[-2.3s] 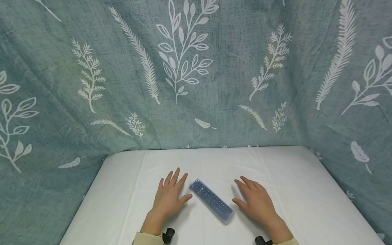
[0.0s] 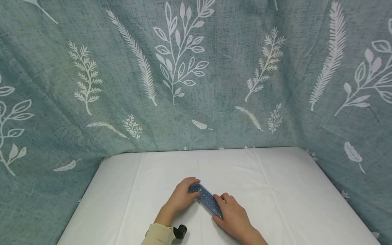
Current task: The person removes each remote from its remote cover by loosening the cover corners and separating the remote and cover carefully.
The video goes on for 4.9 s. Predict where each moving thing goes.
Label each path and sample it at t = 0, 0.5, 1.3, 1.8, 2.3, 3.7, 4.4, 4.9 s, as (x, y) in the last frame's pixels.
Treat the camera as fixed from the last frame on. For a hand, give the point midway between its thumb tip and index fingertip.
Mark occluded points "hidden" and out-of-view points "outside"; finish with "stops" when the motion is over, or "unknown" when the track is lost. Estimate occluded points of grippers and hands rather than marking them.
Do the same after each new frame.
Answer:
black remote control: (207, 199) (209, 194) (208, 187) (207, 188) (209, 188) (210, 185) (206, 185) (206, 190)
translucent blue silicone remote cover: (207, 199) (208, 194) (208, 187) (207, 188) (209, 188) (210, 185) (206, 185) (205, 192)
left hand: (205, 185) (201, 173) (201, 172) (205, 175) (208, 177) (203, 180) (207, 179) (207, 180)
right hand: (217, 203) (219, 197) (216, 193) (218, 184) (217, 181) (218, 181) (216, 185) (215, 187)

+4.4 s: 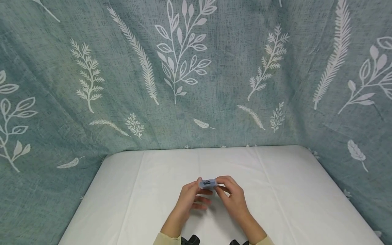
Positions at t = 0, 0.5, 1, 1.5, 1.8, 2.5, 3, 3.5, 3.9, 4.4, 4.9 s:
translucent blue silicone remote cover: (208, 184) (207, 190) (208, 192) (210, 191) stops
left hand: (209, 178) (209, 178) (205, 178) (208, 181) (211, 181) (211, 180) (211, 176) (213, 170) stops
right hand: (217, 183) (217, 185) (217, 187) (221, 178) (221, 170) (216, 167) (216, 170) stops

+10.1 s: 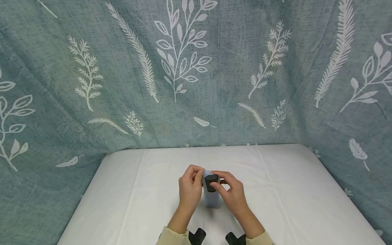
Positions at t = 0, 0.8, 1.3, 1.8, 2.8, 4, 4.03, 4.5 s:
left hand: (208, 169) (211, 169) (211, 171) (208, 175) (211, 182) (209, 184) stops
right hand: (215, 175) (218, 176) (218, 177) (218, 179) (219, 181) (222, 184) (222, 184) (225, 187)

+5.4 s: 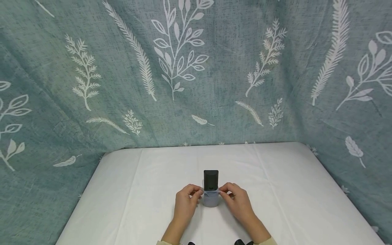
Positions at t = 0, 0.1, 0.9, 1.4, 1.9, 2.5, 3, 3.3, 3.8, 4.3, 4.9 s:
black remote control: (211, 183) (211, 183) (211, 185) (211, 185) (211, 184) (209, 185) (210, 184) (210, 184) (211, 179) (219, 182) (218, 184)
translucent blue silicone remote cover: (211, 197) (211, 198) (211, 198) (211, 200) (210, 199) (210, 200) (210, 200) (210, 200) (207, 197) (202, 189) (201, 187)
left hand: (207, 188) (207, 188) (207, 193) (207, 195) (207, 197) (210, 196) (213, 193) (212, 193) (212, 190) (207, 187) (205, 185)
right hand: (223, 189) (223, 190) (223, 195) (223, 197) (222, 198) (222, 197) (222, 198) (222, 197) (218, 194) (221, 180) (228, 174)

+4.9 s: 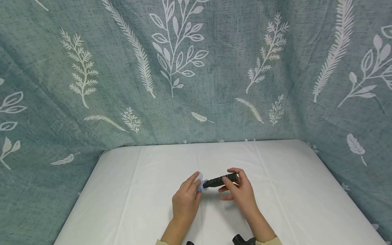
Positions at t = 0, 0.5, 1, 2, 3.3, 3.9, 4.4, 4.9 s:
left hand: (205, 183) (205, 182) (207, 180) (206, 179) (199, 179) (199, 175) (196, 177) (194, 177)

